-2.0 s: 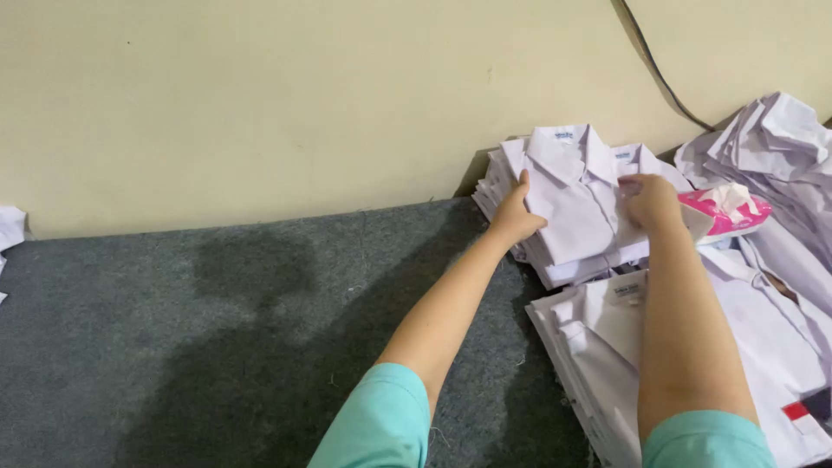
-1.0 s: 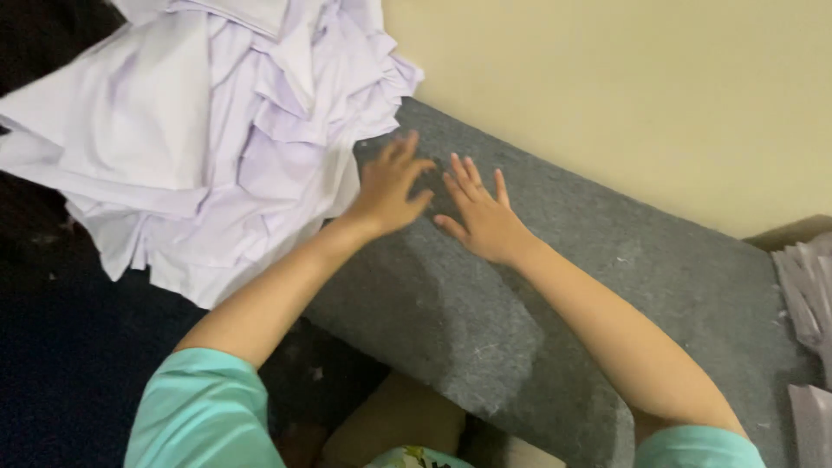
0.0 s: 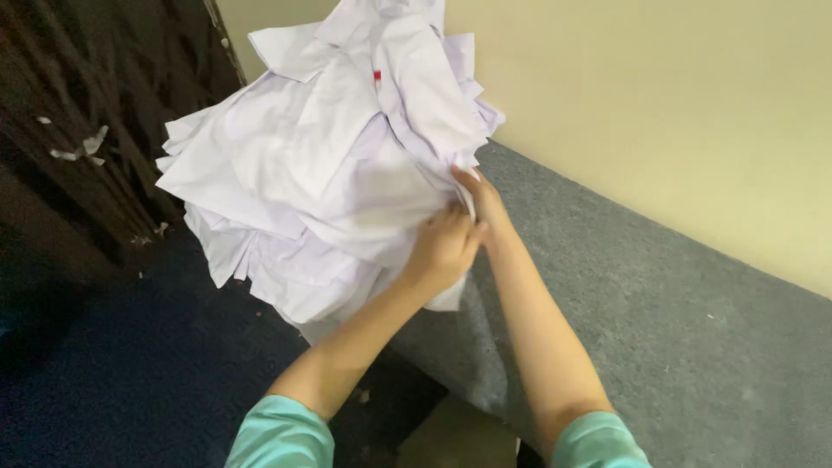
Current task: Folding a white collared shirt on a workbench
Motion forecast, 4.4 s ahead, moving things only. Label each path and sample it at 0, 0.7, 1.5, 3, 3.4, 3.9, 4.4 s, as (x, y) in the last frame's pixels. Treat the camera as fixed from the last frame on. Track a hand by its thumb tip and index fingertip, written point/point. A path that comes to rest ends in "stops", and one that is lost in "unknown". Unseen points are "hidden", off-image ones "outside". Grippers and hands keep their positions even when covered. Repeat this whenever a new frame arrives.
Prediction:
white collared shirt with pocket badge: (377, 143) (633, 326) (657, 339) (688, 234) (661, 308) stops
left hand: (486, 226)/(472, 225) (530, 231)/(529, 188) (462, 234)/(465, 220) unknown
right hand: (446, 163)/(455, 154) (768, 404)/(782, 378) outside outside outside outside outside

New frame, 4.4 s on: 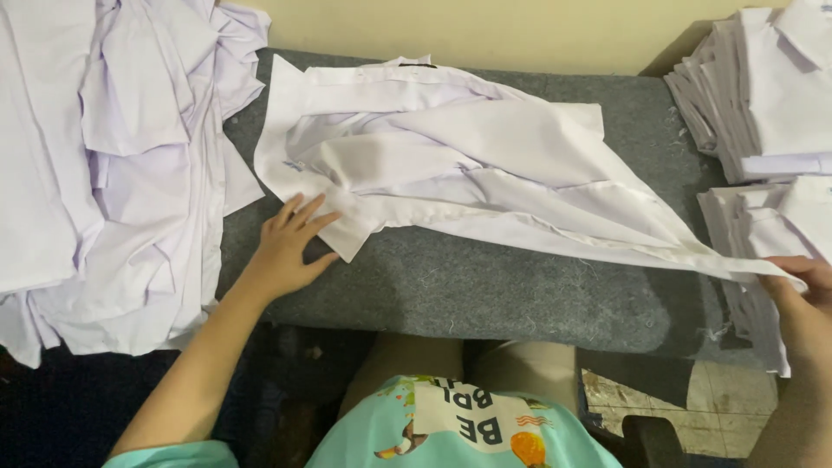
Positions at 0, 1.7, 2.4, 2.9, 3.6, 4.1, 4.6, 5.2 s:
white collared shirt with pocket badge: (468, 169) (486, 242) (469, 203) (489, 146) (465, 153) (448, 171) (448, 189) (456, 204)
left hand: (330, 255)/(337, 214) (222, 253)/(219, 256) (294, 224)/(288, 267) (303, 80)/(306, 83) (283, 182)/(283, 186) (279, 254)/(274, 250) (306, 340)/(305, 328) (287, 253)/(299, 198)
right hand: (761, 270)/(768, 263) (768, 325)/(803, 254) (649, 240)/(657, 251) (703, 139)/(703, 145) (684, 213)/(688, 219) (670, 248)/(670, 259) (663, 284)/(665, 295) (654, 249)/(660, 240)

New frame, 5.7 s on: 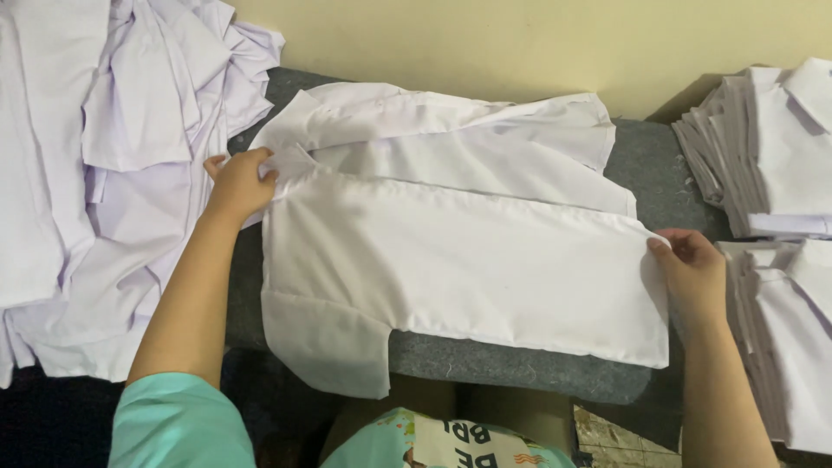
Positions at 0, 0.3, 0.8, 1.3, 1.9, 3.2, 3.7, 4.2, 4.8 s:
white collared shirt with pocket badge: (462, 221) (459, 223) (457, 224) (454, 223) (451, 228) (456, 234) (453, 239) (453, 240) (455, 234)
left hand: (272, 176)/(275, 163) (264, 183)/(266, 180) (258, 217)/(238, 222) (267, 281)/(267, 290) (255, 305)/(251, 335) (278, 236)/(258, 249) (259, 226)/(223, 222) (310, 192)/(285, 186) (294, 181)/(275, 187)
right hand: (655, 244)/(655, 241) (640, 238)/(641, 239) (671, 285)/(675, 288) (657, 350)/(649, 355) (664, 363)/(671, 379) (646, 311)/(646, 312) (628, 285)/(647, 296) (573, 257)/(597, 237) (567, 264)/(595, 234)

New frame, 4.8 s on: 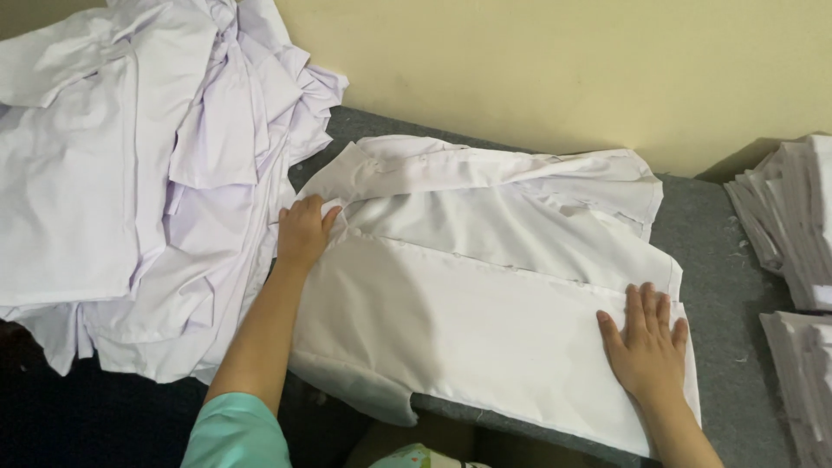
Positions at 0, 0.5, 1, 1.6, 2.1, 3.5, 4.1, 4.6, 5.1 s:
white collared shirt with pocket badge: (487, 273) (489, 279) (487, 277) (481, 275) (476, 276) (490, 286) (483, 275) (484, 281) (483, 289)
left hand: (338, 210)/(319, 214) (367, 266)/(342, 237) (335, 252)/(308, 225) (311, 266)/(285, 238) (278, 301)/(271, 327) (356, 177)/(331, 154) (323, 173)/(323, 166) (259, 250)/(287, 236) (299, 200)/(283, 208)
right hand: (603, 316)/(634, 287) (594, 333)/(633, 299) (594, 337)/(623, 308) (644, 352)/(689, 334) (674, 415)/(687, 430) (681, 194)/(680, 201) (655, 155)/(655, 149) (717, 317)/(685, 300) (650, 290)/(683, 310)

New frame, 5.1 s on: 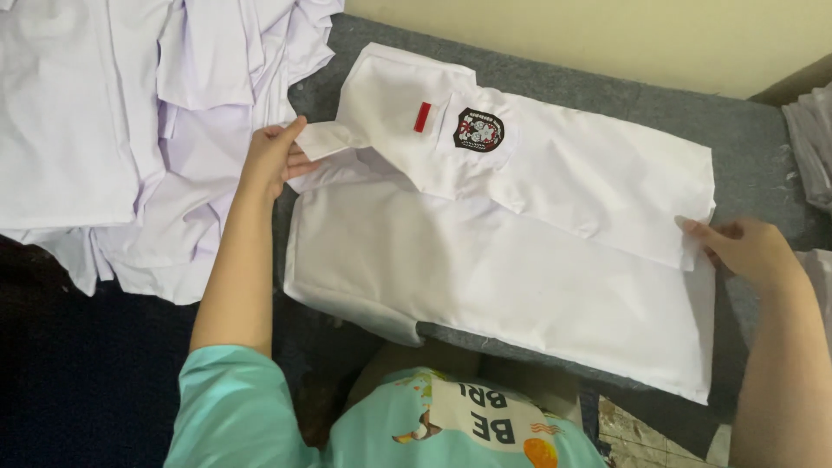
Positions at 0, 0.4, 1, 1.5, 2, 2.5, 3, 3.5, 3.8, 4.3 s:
left hand: (304, 120)/(288, 130) (298, 155)/(306, 130) (372, 63)/(337, 68) (376, 56)/(363, 70) (366, 51)/(371, 46) (384, 52)/(390, 32) (383, 67)/(366, 81) (378, 66)/(368, 76) (359, 88)/(351, 94) (361, 94)/(364, 70)
right hand: (683, 224)/(715, 246) (697, 230)/(712, 251) (725, 134)/(714, 167) (681, 137)/(673, 145) (705, 129)/(702, 136) (691, 118)/(692, 132) (697, 85)/(706, 87) (480, 42)/(480, 63) (481, 44)/(502, 15) (493, 33)/(495, 15)

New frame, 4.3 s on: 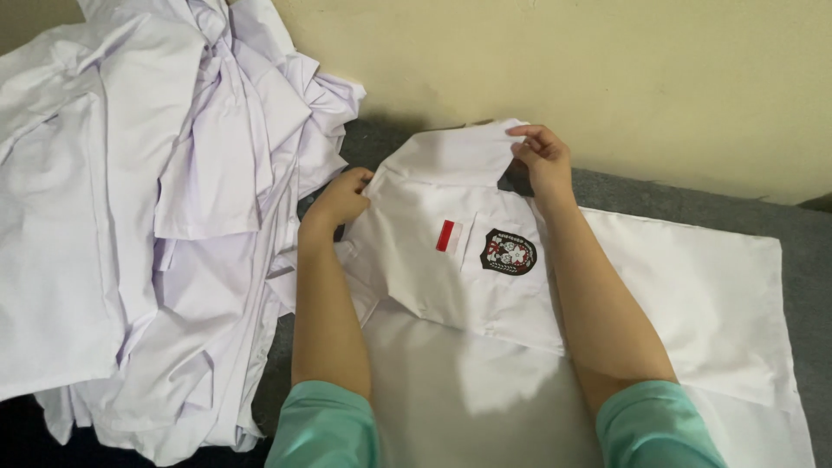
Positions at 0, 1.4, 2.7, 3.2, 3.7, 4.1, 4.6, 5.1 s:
white collared shirt with pocket badge: (546, 348) (546, 352) (534, 338) (534, 338) (534, 338) (529, 331) (525, 330) (529, 324)
left hand: (374, 202)/(377, 176) (370, 223)/(340, 259) (398, 241)/(367, 226) (383, 254)/(357, 226) (425, 177)/(390, 159) (403, 158)/(378, 155) (384, 134)/(374, 152) (397, 131)/(378, 138)
right hand: (514, 145)/(516, 129) (495, 163)/(514, 145) (532, 265)/(548, 237) (698, 285)/(728, 268) (660, 232)/(684, 215) (725, 221)/(744, 222) (738, 198)/(737, 227) (726, 199)/(755, 213)

